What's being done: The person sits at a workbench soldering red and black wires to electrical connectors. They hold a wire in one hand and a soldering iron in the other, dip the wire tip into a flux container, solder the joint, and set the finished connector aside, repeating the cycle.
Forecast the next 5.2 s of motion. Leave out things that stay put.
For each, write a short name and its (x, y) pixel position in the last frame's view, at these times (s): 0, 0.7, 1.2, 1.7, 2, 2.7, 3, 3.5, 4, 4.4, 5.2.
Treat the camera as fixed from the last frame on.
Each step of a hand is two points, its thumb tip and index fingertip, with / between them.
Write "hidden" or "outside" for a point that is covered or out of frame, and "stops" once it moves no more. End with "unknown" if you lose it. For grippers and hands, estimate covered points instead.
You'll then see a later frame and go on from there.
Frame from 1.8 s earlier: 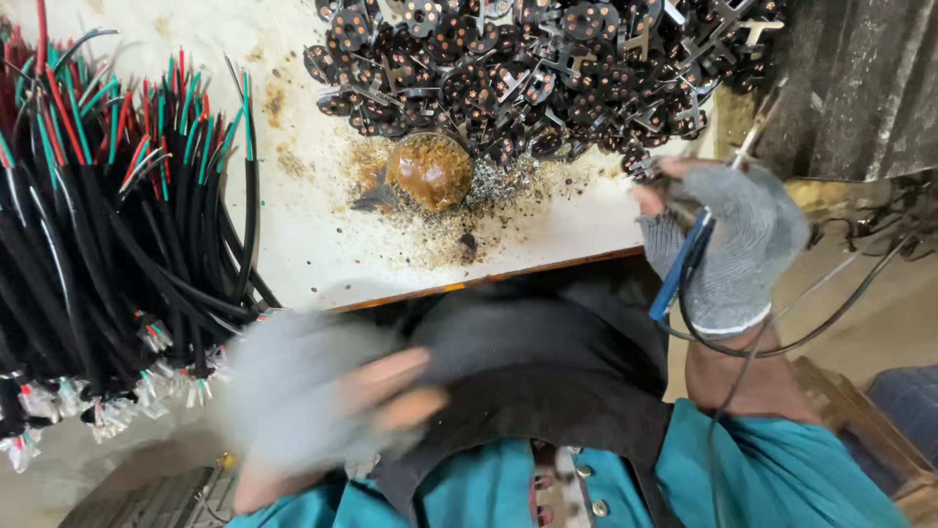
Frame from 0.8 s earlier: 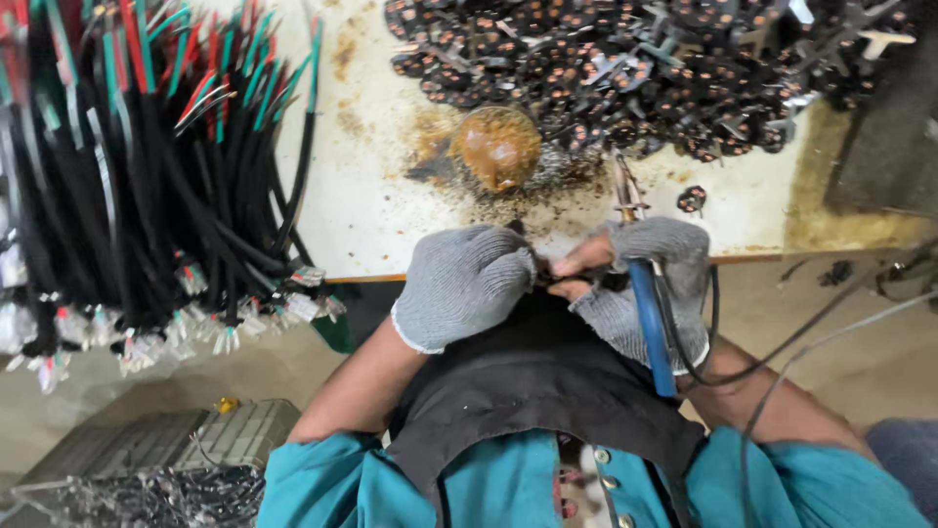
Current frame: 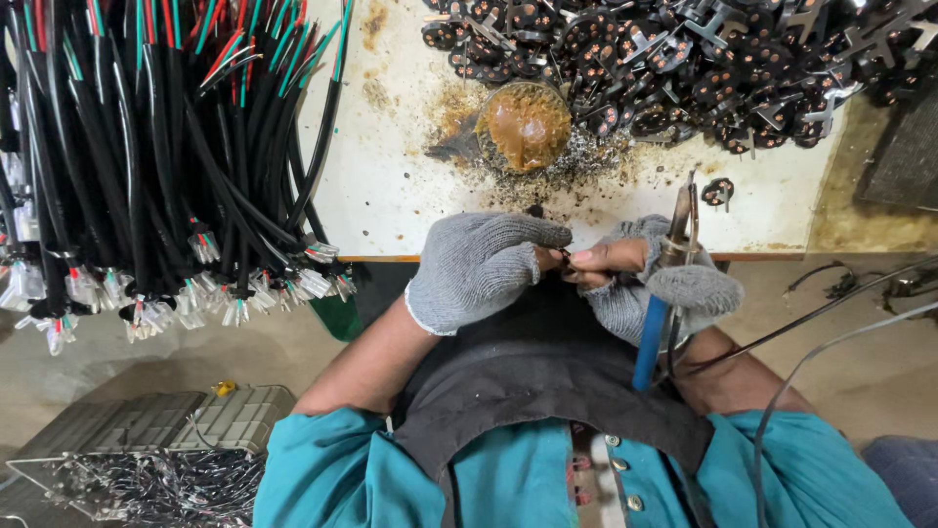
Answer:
blue-handled soldering iron: (667, 279) (646, 275) (656, 273) (639, 299) (602, 293) (594, 296) (587, 295) (587, 294) (587, 293) (587, 293) (633, 305)
round black connector with metal bracket: (564, 263) (502, 245) (519, 235) (515, 238) (527, 228) stops
left hand: (548, 264)/(549, 261) (514, 265)/(485, 279) (525, 257)/(505, 258) (508, 256)/(512, 232) (505, 252)/(521, 224) (518, 244)/(522, 227) (512, 254)/(520, 231) (515, 249)/(510, 234) (517, 236)/(512, 220) (515, 247)/(516, 224) (511, 268)/(509, 251)
right hand: (579, 268)/(586, 260) (593, 262)/(593, 249) (591, 261)/(610, 251) (577, 300)/(598, 267) (571, 305)/(586, 303) (555, 305)/(610, 302) (563, 299)/(581, 300) (574, 294)/(559, 295) (577, 296)/(555, 293) (582, 292)/(547, 292) (597, 305)/(606, 298)

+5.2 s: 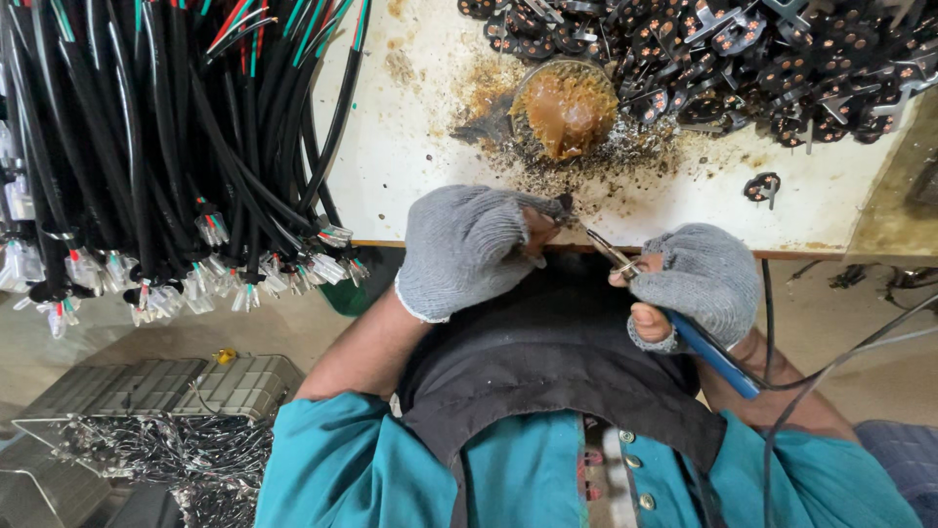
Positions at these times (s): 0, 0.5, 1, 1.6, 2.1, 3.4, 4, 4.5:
blue-handled soldering iron: (663, 304) (688, 280) (701, 246) (664, 243) (646, 231) (697, 272) (704, 258) (691, 269)
round black connector with metal bracket: (557, 213) (539, 214) (556, 221) (569, 215) stops
black cable with red and green wires: (336, 126) (336, 126) (336, 126) (336, 126) (327, 144) (532, 261) (537, 258) (533, 265)
left hand: (536, 260)/(537, 244) (530, 234)/(529, 224) (545, 247)/(535, 252) (545, 262)/(545, 240) (333, 149)/(318, 141) (573, 271)/(557, 256) (572, 274)/(558, 259) (563, 282)/(559, 262)
right hand: (624, 301)/(634, 294) (629, 288)/(634, 261) (617, 212)/(622, 206) (578, 242)/(615, 229) (571, 219)/(602, 215) (603, 256)/(603, 245) (604, 260)/(613, 253) (592, 270)/(600, 258)

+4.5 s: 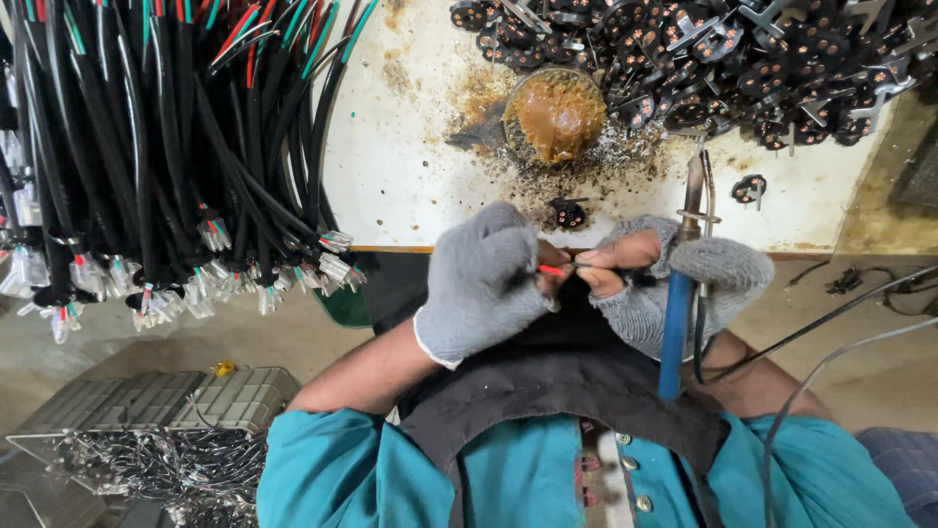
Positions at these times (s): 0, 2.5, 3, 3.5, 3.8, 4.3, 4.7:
blue-handled soldering iron: (683, 270) hidden hidden hidden (680, 240) (637, 235) (676, 267)
black cable with red and green wires: (528, 268) (447, 161) (447, 163) (457, 166) (462, 173) (452, 203) (526, 245)
left hand: (557, 284)/(553, 264) (507, 142)/(482, 153) (507, 140)/(484, 153) (510, 146)/(488, 156) (507, 149)/(479, 154) (501, 188)/(483, 180) (541, 261)/(528, 239)

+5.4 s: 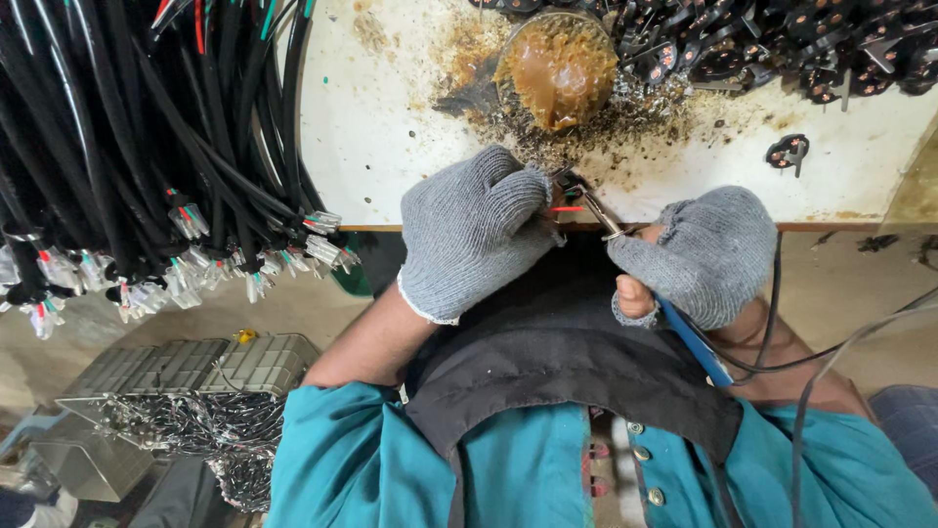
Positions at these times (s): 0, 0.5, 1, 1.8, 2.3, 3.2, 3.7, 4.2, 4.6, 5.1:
blue-handled soldering iron: (655, 286) (633, 278) (649, 286) (653, 284) (646, 287) (641, 283) (700, 254) (656, 289) (679, 288) (672, 218)
right hand: (620, 275)/(614, 252) (616, 282)/(609, 265) (616, 275)/(609, 255) (623, 273)/(615, 254) (623, 288)/(611, 259) (620, 284)/(607, 257) (635, 277)/(648, 243) (617, 277)/(617, 259) (626, 270)/(638, 245) (596, 215)/(602, 194)

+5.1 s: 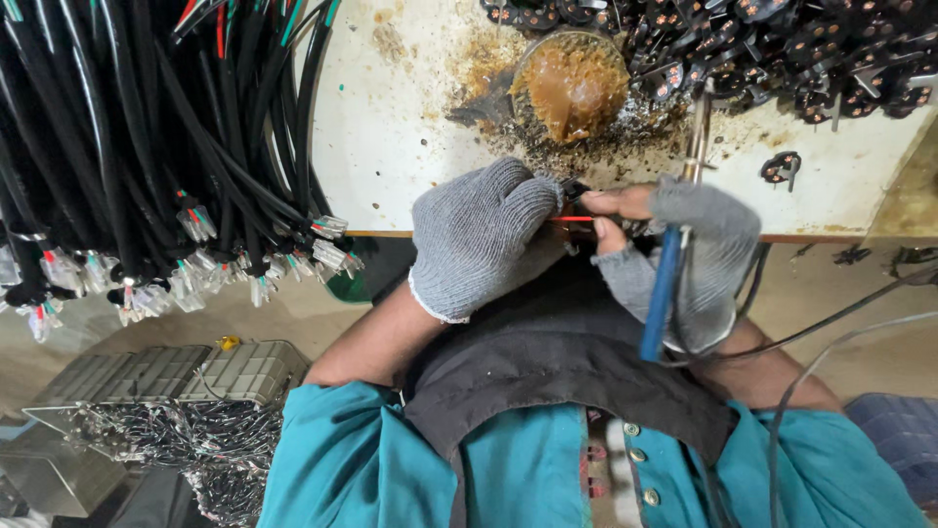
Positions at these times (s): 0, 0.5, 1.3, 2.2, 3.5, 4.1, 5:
blue-handled soldering iron: (677, 227) (732, 217) (705, 237) (689, 248) (701, 230) (707, 228) (629, 248)
round black connector with metal bracket: (575, 194) (576, 194) (566, 183) (568, 177) (473, 5) (451, 33) (580, 212)
black cable with red and green wires: (548, 220) (549, 219) (535, 235) (538, 251) (458, 129) (449, 163) (537, 227)
left hand: (558, 230)/(546, 209) (559, 235)/(545, 212) (553, 251)/(545, 238) (556, 268)/(550, 247) (519, 113)/(490, 114) (506, 145)/(477, 158) (546, 261)/(532, 239)
right hand: (603, 224)/(609, 203) (633, 193)/(644, 181) (590, 251)/(596, 231) (590, 257)/(602, 244) (603, 219)/(619, 216) (607, 210)/(644, 207) (600, 236)/(596, 214)

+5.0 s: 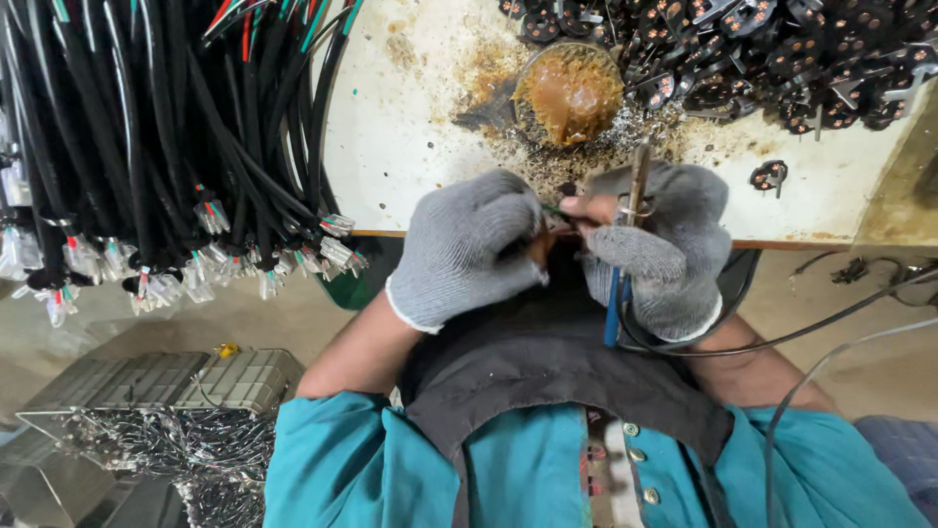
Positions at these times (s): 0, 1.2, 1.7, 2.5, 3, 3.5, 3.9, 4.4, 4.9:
blue-handled soldering iron: (624, 249) (660, 296) (625, 291) (637, 296) (634, 299) (622, 297) (628, 299) (681, 260) (658, 241)
round black connector with metal bracket: (577, 214) (569, 201) stops
black cable with red and green wires: (536, 227) (552, 216) stops
left hand: (544, 260)/(531, 237) (560, 220)/(541, 223) (556, 230)/(543, 218) (556, 228)/(544, 218) (554, 232)/(542, 221) (562, 227)/(546, 218) (557, 231)/(545, 219) (556, 237)/(546, 216) (554, 225)/(541, 219)
right hand: (596, 238)/(593, 217) (604, 270)/(616, 247) (600, 297)/(594, 274) (609, 290)/(607, 269) (616, 296)/(606, 273) (604, 300)/(599, 284) (612, 292)/(602, 275) (609, 271)/(625, 253) (593, 223)/(591, 210)

